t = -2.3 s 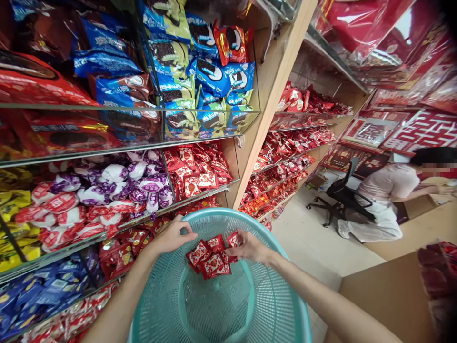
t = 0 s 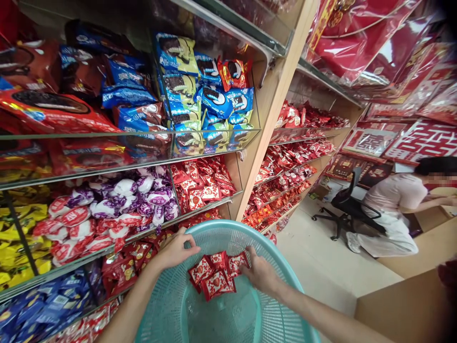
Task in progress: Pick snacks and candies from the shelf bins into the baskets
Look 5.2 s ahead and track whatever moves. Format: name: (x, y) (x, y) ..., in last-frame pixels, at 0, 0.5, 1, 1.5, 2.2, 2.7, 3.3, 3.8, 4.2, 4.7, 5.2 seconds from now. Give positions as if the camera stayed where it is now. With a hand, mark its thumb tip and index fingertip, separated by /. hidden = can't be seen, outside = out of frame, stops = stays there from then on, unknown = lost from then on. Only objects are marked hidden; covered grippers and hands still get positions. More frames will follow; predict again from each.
teal plastic mesh basket: (225, 297) (225, 295) (225, 298) (225, 301) (224, 305) (224, 304) (224, 296) (224, 291) (224, 287) (225, 287) (227, 294)
red heart-print candy packet: (211, 192) (211, 192) (211, 192) (214, 189) (237, 210) (238, 255) (231, 252) stops
red heart-print candy packet: hidden hidden hidden hidden hidden hidden hidden hidden hidden (191, 174) (217, 200)
right hand: (241, 268)/(243, 255) (228, 197)/(225, 194) (219, 194)/(221, 200) (222, 188)/(226, 192) (252, 207)/(251, 209) (234, 243)/(231, 244) (222, 240)/(217, 241) (199, 221)/(203, 228) (187, 161)/(187, 162) (192, 165)/(192, 165) (230, 198)/(231, 202)

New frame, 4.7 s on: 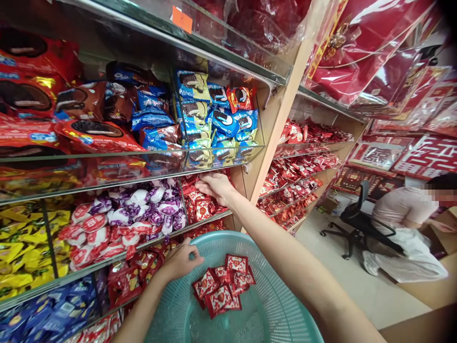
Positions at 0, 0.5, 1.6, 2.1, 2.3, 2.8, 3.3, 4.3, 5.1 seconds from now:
teal plastic mesh basket: (230, 303) (231, 311) (232, 320) (231, 319) (231, 315) (230, 312) (230, 302) (230, 303) (231, 317)
red heart-print candy packet: (202, 187) (230, 213) (233, 260) (225, 272) (218, 257) (215, 265) stops
red heart-print candy packet: hidden hidden hidden hidden hidden hidden hidden (202, 208) (225, 250)
left hand: (203, 258)/(197, 262) (204, 258)/(198, 262) (204, 257)/(199, 261) (204, 257)/(199, 262) (203, 257)/(198, 261) (201, 257)/(198, 261) (205, 250)/(196, 263) (204, 246)/(197, 264) (205, 250)/(199, 262)
right hand: (200, 177)/(201, 177) (237, 210)/(237, 214) (234, 258)/(236, 261) (230, 253)/(227, 254) (219, 258)/(216, 259) (206, 265)/(206, 268) (211, 266)/(210, 264) (205, 198)/(211, 206) (227, 237)/(231, 245)

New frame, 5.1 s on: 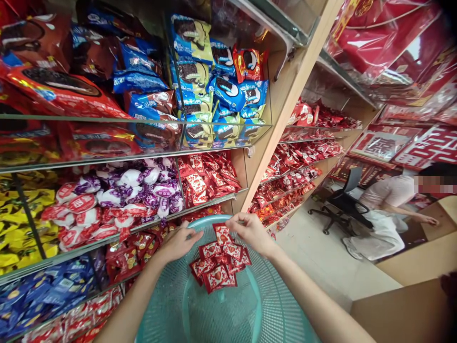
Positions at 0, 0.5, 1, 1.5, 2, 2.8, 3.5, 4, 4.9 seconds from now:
red heart-print candy packet: (223, 233) (203, 249) (201, 249) (203, 250) (206, 249) (199, 248) (216, 244) (221, 243) (223, 246)
left hand: (202, 233)/(196, 244) (199, 235)/(192, 248) (201, 242)/(193, 249) (200, 239)/(196, 246) stops
right hand: (225, 222)/(228, 229) (203, 256)/(205, 259) (200, 260)/(200, 260) (213, 237)/(215, 246) (216, 252)/(219, 253) (213, 250)/(207, 245) (222, 232)/(223, 238) (226, 239)/(225, 239) (217, 242)/(221, 249)

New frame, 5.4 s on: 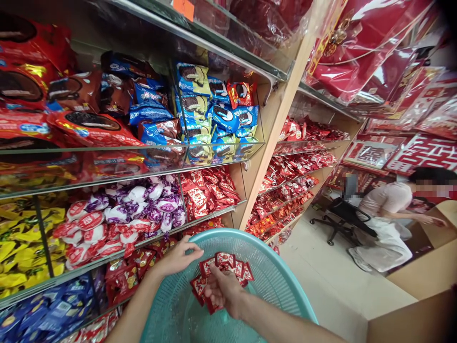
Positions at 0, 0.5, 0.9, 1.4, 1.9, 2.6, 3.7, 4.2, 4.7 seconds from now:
red heart-print candy packet: hidden hidden hidden hidden hidden (215, 178) (239, 243) (238, 256) (230, 256)
right hand: (211, 259)/(209, 277) (205, 190)/(203, 190) (186, 192)/(186, 182) (186, 189)/(193, 183) (181, 186)/(191, 176) (217, 172)/(215, 182) (252, 235)/(248, 239) (240, 257)/(241, 259) (229, 260)/(230, 254)

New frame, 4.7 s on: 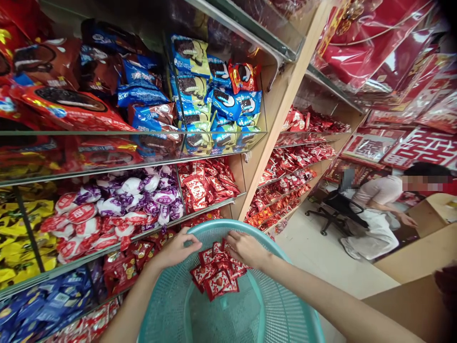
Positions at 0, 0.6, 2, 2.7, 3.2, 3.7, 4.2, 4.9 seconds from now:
red heart-print candy packet: hidden hidden (203, 171) (229, 226) (208, 252) (205, 257) (206, 258) (214, 244)
right hand: (227, 251)/(228, 245) (222, 218)/(225, 217) (200, 162)/(203, 163) (231, 223)/(229, 222) (209, 254)/(210, 254) (210, 262)/(212, 259) (206, 257)/(207, 253) (214, 238)/(213, 240)

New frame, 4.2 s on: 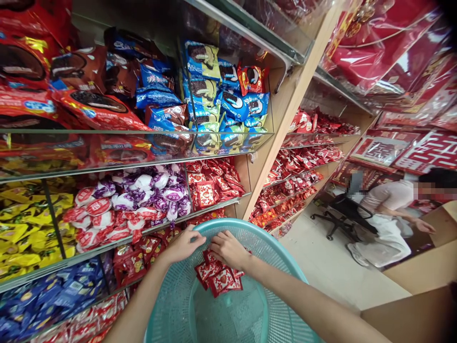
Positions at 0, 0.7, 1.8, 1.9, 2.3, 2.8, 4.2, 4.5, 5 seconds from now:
teal plastic mesh basket: (233, 295) (233, 295) (230, 294) (230, 295) (230, 290) (230, 286) (232, 296) (233, 300) (232, 316)
red heart-print candy packet: (211, 255) (219, 242) (216, 250) (216, 250) (209, 253) (207, 257) (207, 257) hidden hidden
red heart-print candy packet: (206, 194) (206, 194) (206, 194) (206, 194) (206, 194) (206, 194) (232, 241) (218, 256) (207, 267)
right hand: (211, 255)/(212, 250) (219, 235)/(218, 238) (215, 259)/(211, 258) (215, 260)/(210, 258) (216, 260)/(214, 259) (222, 215)/(220, 218) (233, 228)/(232, 235) (218, 267)/(218, 271) (214, 278)/(216, 278)

